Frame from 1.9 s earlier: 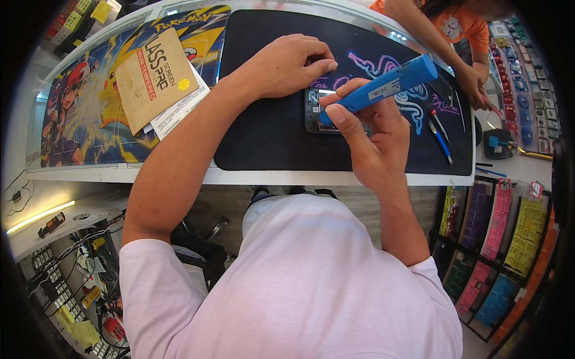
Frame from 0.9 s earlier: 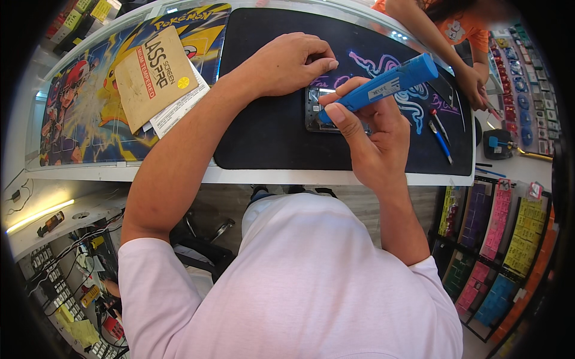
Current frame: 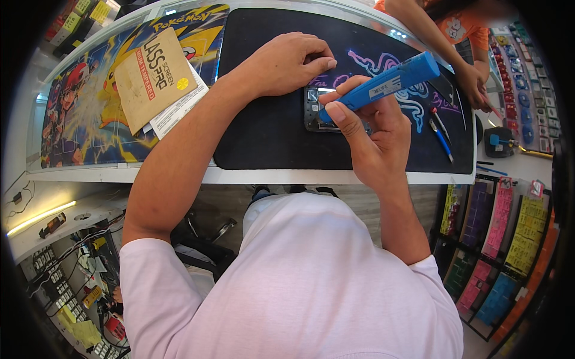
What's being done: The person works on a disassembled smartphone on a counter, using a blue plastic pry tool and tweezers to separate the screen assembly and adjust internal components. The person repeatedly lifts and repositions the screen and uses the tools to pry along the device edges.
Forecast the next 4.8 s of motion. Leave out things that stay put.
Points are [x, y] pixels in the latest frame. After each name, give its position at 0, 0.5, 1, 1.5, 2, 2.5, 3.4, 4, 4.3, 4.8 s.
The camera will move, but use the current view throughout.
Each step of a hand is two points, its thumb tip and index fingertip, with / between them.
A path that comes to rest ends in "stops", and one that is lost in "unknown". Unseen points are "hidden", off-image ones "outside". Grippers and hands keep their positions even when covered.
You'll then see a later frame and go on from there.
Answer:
blue pen-shaped tool: [381, 87] [473, 82] [480, 134] [477, 141] [490, 133] [477, 129] [436, 120] stops
dark metal tweezers: hidden [390, 101] [390, 101] [390, 101] [390, 101] [390, 101] [400, 82] [355, 81] [353, 80] [349, 75]
left hand: [331, 64]/[323, 61] [329, 65]/[321, 64] [319, 59]/[311, 63] [309, 54]/[302, 60] [305, 55]/[298, 61] [312, 56]/[306, 61] [327, 59]/[320, 61] [321, 42]/[325, 42] [314, 42]/[319, 41] [312, 38]/[315, 38]
right hand: [329, 106]/[338, 90] [436, 100]/[434, 85] [459, 153]/[461, 145] [456, 148]/[460, 141] [450, 131]/[451, 125] [437, 121]/[439, 114] [408, 93]/[405, 90] [353, 90]/[354, 81] [352, 88]/[353, 79] [350, 82]/[353, 75]

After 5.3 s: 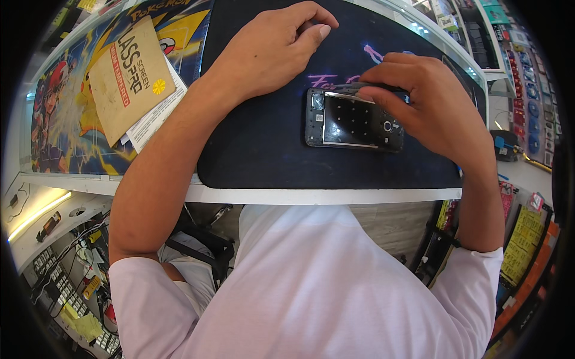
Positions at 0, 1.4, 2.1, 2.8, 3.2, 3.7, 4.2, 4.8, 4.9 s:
dark metal tweezers: [368, 86] [373, 84] [363, 73] [346, 78] [358, 79] [362, 87] [359, 86] [365, 83] [365, 82]
left hand: [324, 28]/[328, 26] [323, 37]/[324, 31] [312, 147]/[301, 82] [313, 149]/[302, 59] [315, 152]/[306, 55] stops
right hand: [370, 91]/[370, 80] [375, 92]/[373, 80] [354, 80]/[364, 75] [362, 88]/[382, 85] [354, 78]/[367, 73] [358, 91]/[363, 80] [360, 88]/[368, 84] [364, 92]/[371, 83] [362, 90]/[369, 79]

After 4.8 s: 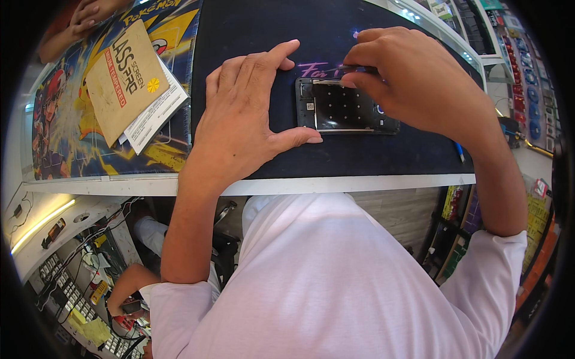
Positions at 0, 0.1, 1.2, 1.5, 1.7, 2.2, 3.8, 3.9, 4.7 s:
dark metal tweezers: [355, 68] [355, 67] [344, 59] [340, 55] [343, 58] [340, 56] [338, 57] [339, 57] [333, 56]
right hand: [356, 77]/[362, 68] [353, 75]/[360, 65] [340, 68]/[359, 59] [332, 67]/[358, 60] [335, 65]/[358, 58] [339, 69]/[345, 55] [349, 69]/[338, 60] [350, 69]/[339, 60] [352, 70]/[349, 60]

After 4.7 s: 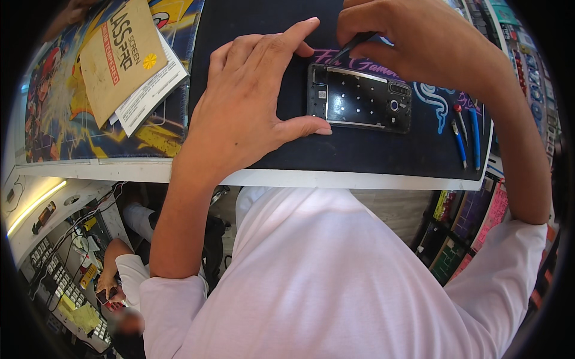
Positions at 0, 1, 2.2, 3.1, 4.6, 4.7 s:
dark metal tweezers: [352, 44] [347, 34] [360, 63] [407, 52] [364, 108] [362, 107]
left hand: [320, 134]/[319, 25] [318, 131]/[319, 25] [321, 133]/[320, 26] [315, 127]/[313, 26] [309, 120]/[332, 34] [311, 121]/[340, 38]
right hand: [371, 62]/[368, 51] [357, 49]/[341, 41] [357, 67]/[345, 52] [398, 56]/[394, 45] [353, 120]/[360, 110] [350, 117]/[358, 109]

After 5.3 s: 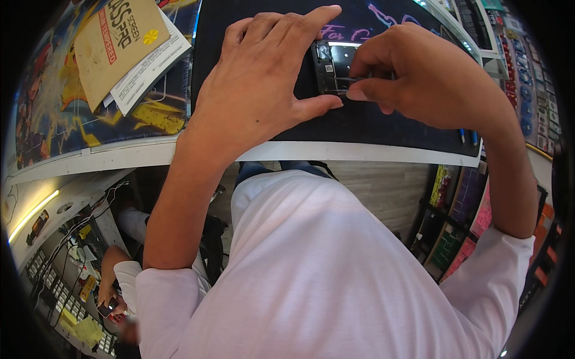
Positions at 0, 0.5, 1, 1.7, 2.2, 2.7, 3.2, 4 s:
dark metal tweezers: [370, 77] [370, 77] [358, 80] [369, 91] [369, 81] [360, 73] [370, 80] [361, 90]
left hand: [324, 99]/[347, 13] [325, 100]/[347, 14] [323, 99]/[345, 13] [323, 104]/[346, 15] [332, 99]/[336, 9] [324, 100]/[344, 16] [326, 99]/[347, 15] [329, 100]/[331, 10]
right hand: [360, 88]/[369, 88] [358, 89]/[370, 91] [358, 91]/[373, 94] [364, 98]/[366, 84] [363, 89]/[369, 84] [358, 87]/[364, 77] [364, 88]/[365, 79] [368, 94]/[361, 81]

